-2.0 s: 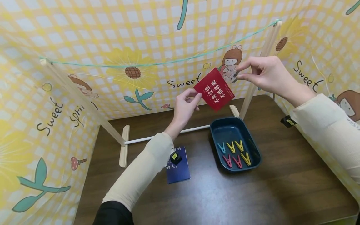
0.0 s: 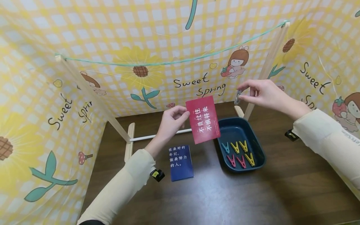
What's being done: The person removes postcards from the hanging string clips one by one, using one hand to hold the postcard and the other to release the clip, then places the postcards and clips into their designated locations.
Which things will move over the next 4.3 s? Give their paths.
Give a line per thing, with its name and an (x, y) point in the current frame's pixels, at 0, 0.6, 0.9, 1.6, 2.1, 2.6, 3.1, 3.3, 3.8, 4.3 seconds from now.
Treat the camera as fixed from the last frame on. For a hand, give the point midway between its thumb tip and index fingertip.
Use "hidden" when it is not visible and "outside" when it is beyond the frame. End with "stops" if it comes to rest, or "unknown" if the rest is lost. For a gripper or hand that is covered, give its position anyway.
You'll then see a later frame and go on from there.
red postcard with white text: (203, 119) (194, 127) (190, 129) (183, 136) (180, 142) (179, 150) (179, 159) (180, 160) (180, 161) (180, 163)
translucent gray clothespin: (237, 98) (237, 107) (236, 110) (235, 119) (235, 124) (235, 127) (235, 131) (235, 131) (235, 134) (234, 135)
left hand: (184, 113) (175, 119) (171, 121) (164, 129) (163, 134) (162, 141) (163, 149) (164, 150) (164, 152) (163, 154)
right hand: (232, 94) (230, 103) (229, 107) (228, 115) (227, 120) (227, 122) (227, 126) (227, 127) (227, 129) (226, 131)

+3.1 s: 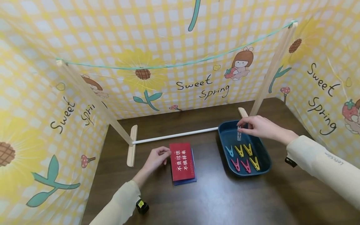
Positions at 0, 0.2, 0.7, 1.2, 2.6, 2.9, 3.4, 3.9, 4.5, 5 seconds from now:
translucent gray clothespin: (239, 134) (239, 134) (239, 137) (238, 138) (231, 137) (229, 138) stops
right hand: (231, 129) (231, 130) (231, 132) (229, 134) (222, 131) (220, 133) (219, 134) stops

